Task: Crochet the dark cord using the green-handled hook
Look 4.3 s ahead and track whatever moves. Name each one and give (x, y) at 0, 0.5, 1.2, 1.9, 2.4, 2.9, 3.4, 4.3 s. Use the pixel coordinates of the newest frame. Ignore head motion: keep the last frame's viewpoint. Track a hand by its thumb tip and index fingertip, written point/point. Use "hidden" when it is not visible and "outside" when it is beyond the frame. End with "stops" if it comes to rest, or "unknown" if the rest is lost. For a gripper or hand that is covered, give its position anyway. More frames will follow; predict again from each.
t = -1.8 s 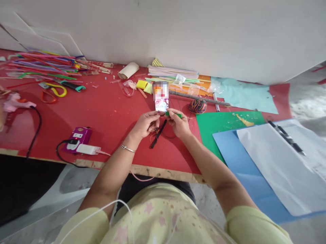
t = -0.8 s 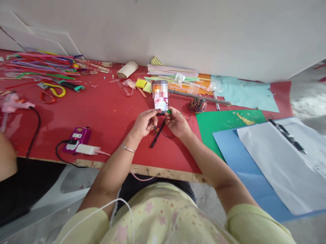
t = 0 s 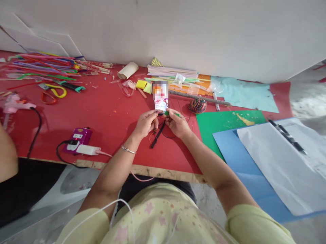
green-handled crochet hook: (169, 114) (163, 116) (163, 115) (165, 117) (165, 117) (165, 117) (165, 117) (162, 113)
left hand: (159, 112)/(161, 116) (152, 108)/(157, 113) (152, 108)/(156, 112) (154, 109)/(158, 113) (154, 110)/(158, 114) (154, 110)/(158, 114) (154, 110)/(158, 114) (151, 107)/(154, 113)
right hand: (170, 112)/(168, 110) (162, 118)/(161, 107) (167, 108)/(164, 103) (167, 108)/(164, 104) (167, 108)/(163, 104) (167, 108)/(163, 103) (164, 107)/(162, 99) (159, 117)/(157, 108)

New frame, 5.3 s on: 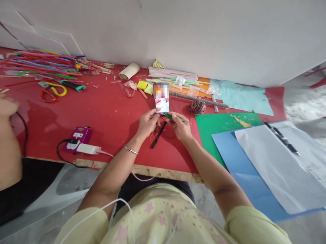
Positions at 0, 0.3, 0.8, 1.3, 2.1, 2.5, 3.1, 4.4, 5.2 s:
green-handled crochet hook: (170, 117) (169, 116) (169, 116) (173, 117) (176, 118) (177, 120) (178, 120) (176, 123) (172, 118)
thin dark cord: (155, 129) (156, 131) (155, 131) (154, 132) (152, 133) (151, 133) (151, 134) (149, 136) (153, 132)
left hand: (161, 114)/(162, 110) (159, 114)/(159, 107) (160, 113)/(162, 113) (162, 114)/(163, 116) (161, 116)/(162, 119) (160, 118)/(159, 121) (158, 120)/(158, 122) (153, 123)/(154, 126) (162, 119)/(163, 119)
right hand: (172, 114)/(169, 113) (171, 114)/(168, 112) (171, 116)/(168, 112) (175, 115)/(171, 113) (175, 118)/(171, 115) (174, 120)/(170, 117) (175, 121)/(171, 118) (174, 125)/(170, 122) (175, 116)/(170, 115)

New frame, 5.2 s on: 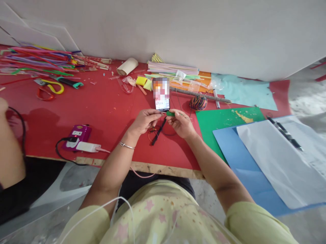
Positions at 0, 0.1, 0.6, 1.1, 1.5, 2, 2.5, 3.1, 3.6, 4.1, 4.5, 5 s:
left hand: (162, 116)/(163, 116) (161, 115)/(163, 115) (158, 109)/(160, 117) (156, 110)/(158, 119) (157, 109)/(159, 117) (159, 110)/(160, 119) (159, 111)/(161, 119) (159, 110)/(160, 118) (157, 108)/(159, 115) stops
right hand: (175, 113)/(170, 111) (176, 111)/(171, 110) (171, 117)/(167, 111) (160, 106)/(162, 95) (171, 102)/(168, 99) (176, 106)/(176, 101) (193, 119)/(191, 115) (184, 102)/(181, 99) (168, 114)/(166, 107) (166, 114)/(163, 105) (165, 106)/(165, 96) (173, 108)/(169, 109)

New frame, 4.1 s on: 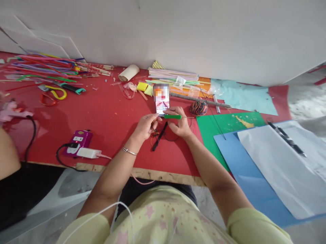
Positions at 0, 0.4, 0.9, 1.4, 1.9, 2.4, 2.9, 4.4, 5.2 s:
left hand: (158, 114)/(161, 121) (158, 113)/(160, 121) (161, 114)/(163, 120) (163, 119)/(166, 117) (163, 119)/(163, 113) (164, 117)/(165, 116) stops
right hand: (167, 120)/(164, 111) (166, 112)/(166, 102) (174, 115)/(169, 115) stops

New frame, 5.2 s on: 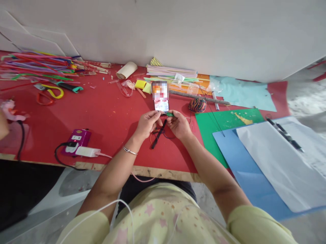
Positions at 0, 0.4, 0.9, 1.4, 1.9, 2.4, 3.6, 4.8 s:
green-handled crochet hook: (171, 115) (171, 115) (172, 114) (173, 114) (173, 114) (173, 114) (173, 114) (159, 103)
thin dark cord: (154, 132) (154, 132) (154, 132) (154, 132) (154, 132) (154, 131) (155, 131) (150, 125)
left hand: (161, 113)/(163, 114) (162, 114)/(163, 114) (161, 114)/(163, 115) (159, 112)/(163, 114) (159, 113)/(163, 115) (159, 113)/(163, 114) (160, 113)/(163, 114) (145, 107)/(149, 110)
right hand: (173, 111)/(170, 111) (173, 111)/(171, 111) (174, 111)/(171, 111) (175, 111)/(172, 111) (174, 111)/(171, 111) (175, 111)/(172, 111) (175, 111)/(172, 111) (160, 119)/(158, 112)

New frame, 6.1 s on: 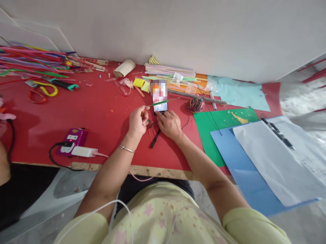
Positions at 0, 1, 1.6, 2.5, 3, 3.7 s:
green-handled crochet hook: (159, 103) (164, 107) (160, 106) (160, 106) (160, 106) (165, 109)
right hand: (159, 118)/(156, 111) (163, 111)/(161, 111) (159, 118)/(155, 112) (160, 118)/(156, 113) (160, 118)/(156, 112) (160, 115)/(158, 110)

